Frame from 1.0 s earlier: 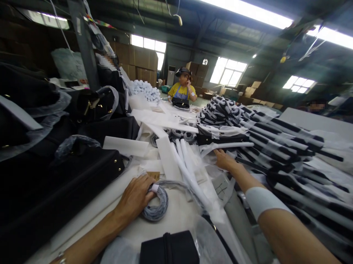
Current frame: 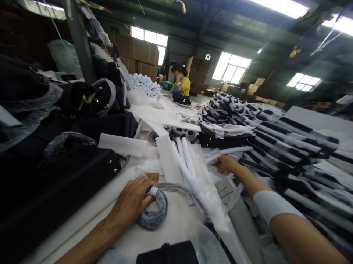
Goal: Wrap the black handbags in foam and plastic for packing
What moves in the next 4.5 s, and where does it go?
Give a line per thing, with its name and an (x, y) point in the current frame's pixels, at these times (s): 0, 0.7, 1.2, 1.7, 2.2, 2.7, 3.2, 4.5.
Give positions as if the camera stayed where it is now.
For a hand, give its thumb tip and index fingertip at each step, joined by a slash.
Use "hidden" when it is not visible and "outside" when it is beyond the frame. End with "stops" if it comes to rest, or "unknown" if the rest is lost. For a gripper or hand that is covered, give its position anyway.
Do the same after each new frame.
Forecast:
foam-wrapped black handbag with coiled strap: (167, 254) (167, 253) (169, 262) outside outside outside outside outside
short white strip: hidden hidden (225, 156) (141, 187) (130, 202) (146, 210) (145, 225) (145, 225)
brown paper strip: hidden hidden hidden hidden (156, 176) (155, 188) (157, 190) (172, 212)
left hand: (152, 194)/(154, 190) (151, 194)/(154, 190) (150, 195)/(153, 190) (159, 199)/(161, 184) (164, 204)/(164, 198) (157, 207)/(158, 200) (156, 195)/(160, 200) (144, 196)/(152, 186)
right hand: (220, 172)/(217, 167) (224, 168)/(223, 163) (227, 157)/(222, 153) (162, 190)/(164, 179) (155, 198)/(160, 186) (167, 196)/(169, 189) (179, 187)/(179, 175) (161, 221)/(160, 223)

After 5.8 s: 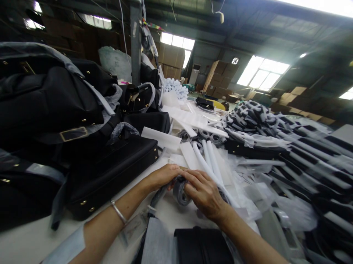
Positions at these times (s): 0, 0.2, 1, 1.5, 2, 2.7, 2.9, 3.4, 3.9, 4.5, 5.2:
left hand: (187, 171)/(182, 180) (186, 172)/(182, 179) (184, 176)/(177, 175) (177, 176)/(175, 175) (178, 177)/(176, 178) (181, 187)/(181, 183) (178, 188)/(179, 182) (175, 188)/(177, 182) (171, 187)/(172, 186) (170, 184)/(169, 182) (172, 185)/(170, 175)
right hand: (188, 187)/(184, 190) (186, 188)/(184, 191) (186, 187)/(180, 184) (178, 183)/(174, 180) (179, 183)/(176, 185) (180, 184)/(179, 184) (180, 184)/(182, 178) (182, 178)/(181, 181) (172, 173)/(170, 176) (172, 180)/(172, 184) (170, 186)/(174, 186)

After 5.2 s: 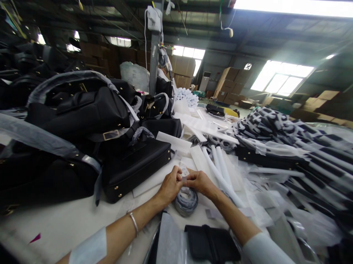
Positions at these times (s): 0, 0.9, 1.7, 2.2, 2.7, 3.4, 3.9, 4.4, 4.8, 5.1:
foam-wrapped black handbag with coiled strap: (207, 245) (207, 244) (205, 253) (202, 257) (206, 261) outside outside outside outside outside
left hand: (183, 183)/(182, 175) (181, 187)/(182, 176) (189, 190)/(189, 185) (193, 193)/(189, 186) (196, 202)/(194, 194) (193, 201)/(190, 189) (193, 202)/(190, 191) stops
right hand: (182, 184)/(185, 185) (187, 183)/(182, 183) (190, 192)/(188, 197) (192, 192)/(187, 193) (195, 202)/(196, 188) outside outside unknown

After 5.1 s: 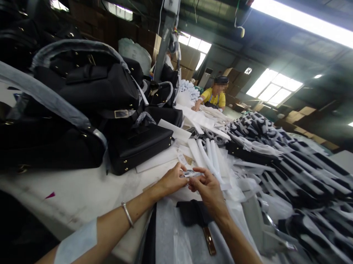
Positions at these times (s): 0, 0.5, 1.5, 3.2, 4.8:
foam-wrapped black handbag with coiled strap: (194, 231) (195, 231) (194, 228) (196, 232) outside
left hand: (190, 181)/(186, 172) (188, 183)/(188, 173) (189, 180)/(187, 168) (182, 167)/(182, 164) (308, 132)/(300, 116)
right hand: (190, 176)/(193, 171) (188, 179)/(194, 178) (190, 182)/(186, 175) outside outside/(246, 243)

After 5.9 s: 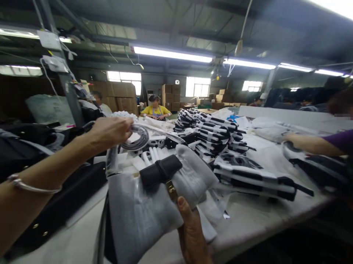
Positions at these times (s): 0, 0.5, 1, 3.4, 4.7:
foam-wrapped black handbag with coiled strap: (158, 194) (99, 203) (153, 180) (108, 225) (108, 225)
translucent plastic strap sleeve: hidden hidden hidden (193, 186) (130, 234)
left hand: (130, 130)/(128, 129) (35, 154)/(32, 158) (111, 125)/(107, 120) (192, 194)/(187, 197) (122, 246)/(118, 262)
right hand: (181, 200)/(176, 187) (83, 253)/(113, 208) (161, 196)/(167, 181) (192, 175)/(196, 181) (175, 195)/(175, 197)

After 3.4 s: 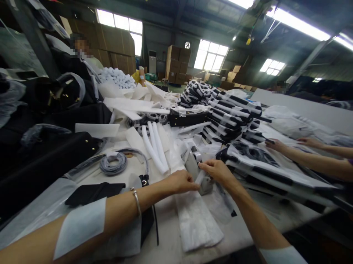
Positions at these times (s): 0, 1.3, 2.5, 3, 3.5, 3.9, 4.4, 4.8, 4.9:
foam-wrapped black handbag with coiled strap: (91, 205) (91, 205) (83, 233) (85, 237) (87, 233) (87, 233) (87, 230) stops
translucent plastic strap sleeve: (199, 177) (109, 261) outside outside outside outside outside outside outside
left hand: (198, 188)/(191, 190) outside outside outside outside outside outside outside outside
right hand: (200, 164)/(203, 171) (180, 195)/(178, 194) outside outside outside outside outside outside outside

